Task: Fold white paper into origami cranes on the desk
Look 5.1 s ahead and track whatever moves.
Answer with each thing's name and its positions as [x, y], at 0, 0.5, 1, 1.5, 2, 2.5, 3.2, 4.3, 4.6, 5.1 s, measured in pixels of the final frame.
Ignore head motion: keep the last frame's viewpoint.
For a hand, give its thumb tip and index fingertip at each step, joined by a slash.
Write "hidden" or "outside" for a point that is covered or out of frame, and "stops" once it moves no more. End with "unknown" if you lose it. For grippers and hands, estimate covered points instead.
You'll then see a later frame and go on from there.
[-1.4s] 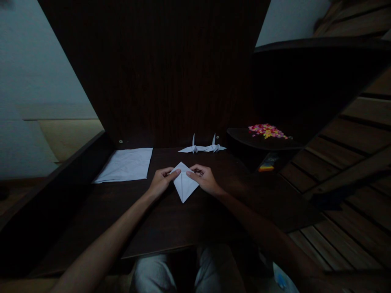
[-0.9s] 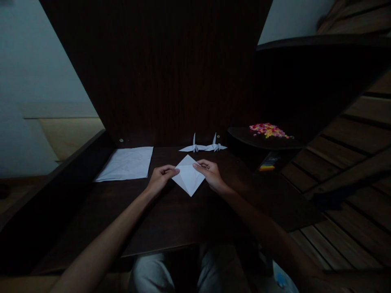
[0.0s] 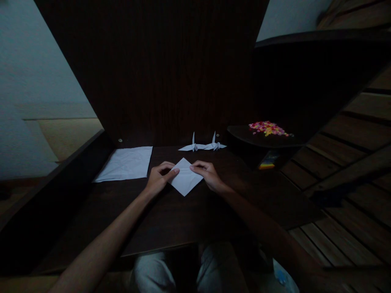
left hand: [180, 170]/[179, 172] [178, 168]/[176, 170] [180, 173]/[176, 167] [179, 182]/[181, 181] [178, 190]/[177, 183] [175, 177]/[180, 175] [176, 176]/[180, 168] [175, 172]/[176, 165] [176, 173]/[177, 164] [175, 168]/[178, 166]
right hand: [190, 168]/[191, 170] [190, 168]/[192, 171] [191, 168]/[191, 166] [191, 174]/[187, 177] [193, 193]/[186, 174] [192, 188]/[186, 174] [190, 176]/[186, 170] [194, 171]/[187, 162] [191, 174]/[183, 171] [188, 174]/[183, 170]

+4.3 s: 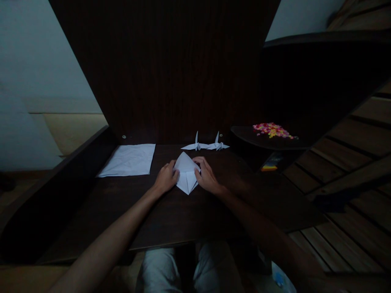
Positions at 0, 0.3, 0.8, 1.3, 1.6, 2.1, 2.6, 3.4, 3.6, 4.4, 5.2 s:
left hand: [177, 170]/[179, 163] [178, 171]/[179, 163] [177, 166]/[181, 165] [173, 168]/[179, 166] [177, 171]/[180, 165] [181, 175]/[183, 173] [186, 181]/[185, 177] [188, 186]/[185, 169] [189, 187]/[186, 171] [184, 177]/[183, 172] [182, 175]/[181, 168]
right hand: [197, 170]/[190, 161] [193, 173]/[185, 170] [190, 173]/[186, 169] [187, 178]/[185, 169] [187, 178]/[186, 169] [188, 178]/[186, 170] [190, 178]/[186, 169] [189, 179]/[188, 161] [191, 180]/[188, 160] [191, 180]/[187, 162] [190, 178]/[185, 172]

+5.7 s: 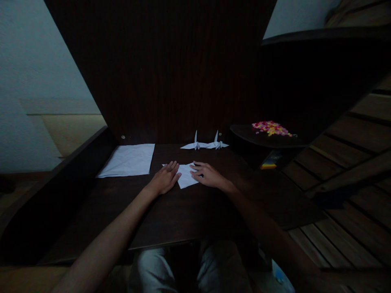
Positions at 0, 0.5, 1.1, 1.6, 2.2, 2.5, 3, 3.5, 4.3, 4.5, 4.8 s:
left hand: [180, 174]/[180, 166] [177, 173]/[172, 164] [183, 180]/[184, 170] [180, 174]/[180, 161] [180, 172]/[180, 174] [181, 174]/[179, 177] [181, 174]/[179, 178] [181, 175]/[179, 172] [184, 180]/[185, 179] stops
right hand: [192, 176]/[189, 176] [196, 177]/[198, 180] [195, 172]/[196, 175] [194, 172]/[191, 165] [192, 173]/[192, 173] [191, 174]/[193, 175] [191, 174]/[193, 175] [190, 175]/[192, 175] [189, 183]/[193, 176] [189, 183]/[193, 176] [189, 187]/[193, 177]

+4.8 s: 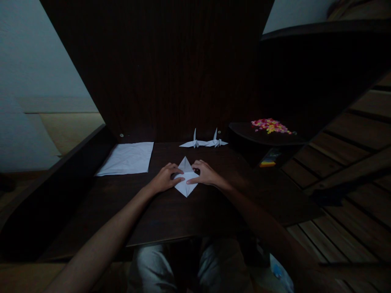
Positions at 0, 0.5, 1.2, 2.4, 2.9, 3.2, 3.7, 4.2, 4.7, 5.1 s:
left hand: [183, 179]/[185, 175] [183, 179]/[184, 175] [183, 179]/[189, 174] [185, 180]/[189, 176] [185, 180]/[187, 178] [184, 177]/[180, 172] [181, 168]/[182, 169] [183, 171]/[185, 171] stops
right hand: [187, 185]/[192, 175] [187, 179]/[191, 173] [188, 167]/[189, 172] [186, 166]/[184, 168] [187, 165]/[184, 167] [187, 165]/[186, 162] [186, 166]/[185, 167] [187, 166]/[186, 167] [184, 169]/[182, 171] [183, 171]/[182, 171]

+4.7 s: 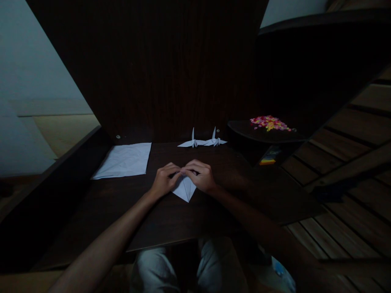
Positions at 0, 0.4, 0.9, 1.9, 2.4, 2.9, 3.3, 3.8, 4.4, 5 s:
partly folded white paper: [185, 185] [184, 185] [184, 184] [184, 180] [184, 179] stops
left hand: [184, 173]/[185, 174] [184, 173]/[186, 174] [183, 170]/[184, 169] [178, 173]/[175, 178] [178, 173]/[174, 178] [178, 174]/[175, 177] [179, 174]/[175, 177] [182, 176]/[176, 177] [177, 173]/[178, 171] [177, 174]/[178, 174]
right hand: [183, 170]/[181, 172] [182, 172]/[180, 171] [183, 173]/[182, 167] [186, 174]/[188, 176] [186, 174]/[189, 176] [182, 176]/[187, 175] [185, 176]/[187, 175] [187, 174]/[187, 175] [190, 173]/[188, 172] [189, 171]/[190, 170]

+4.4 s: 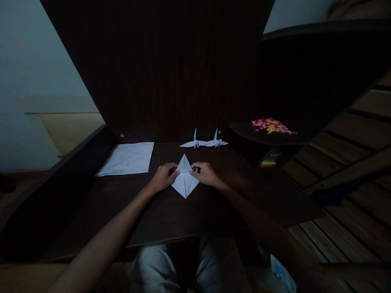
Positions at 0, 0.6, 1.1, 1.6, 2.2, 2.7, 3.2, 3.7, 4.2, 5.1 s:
partly folded white paper: [185, 177] [185, 177] [186, 176] [187, 176] [187, 171] [179, 163] [180, 164] [185, 166] [186, 166] [186, 172]
left hand: [179, 172]/[179, 171] [179, 173]/[180, 173] [183, 177]/[184, 177] [189, 185]/[184, 179] [187, 181]/[186, 173] [185, 171]/[184, 168] [182, 168]/[180, 162] [178, 162]/[179, 162] [175, 160]/[179, 164] [178, 185]/[182, 173]
right hand: [191, 173]/[189, 172] [191, 171]/[192, 170] [191, 170]/[193, 171] [192, 170]/[193, 172] [191, 166]/[193, 163] [192, 165]/[189, 156] [190, 162]/[191, 159] [192, 163]/[195, 158] [192, 163]/[194, 158] [190, 179]/[187, 171]

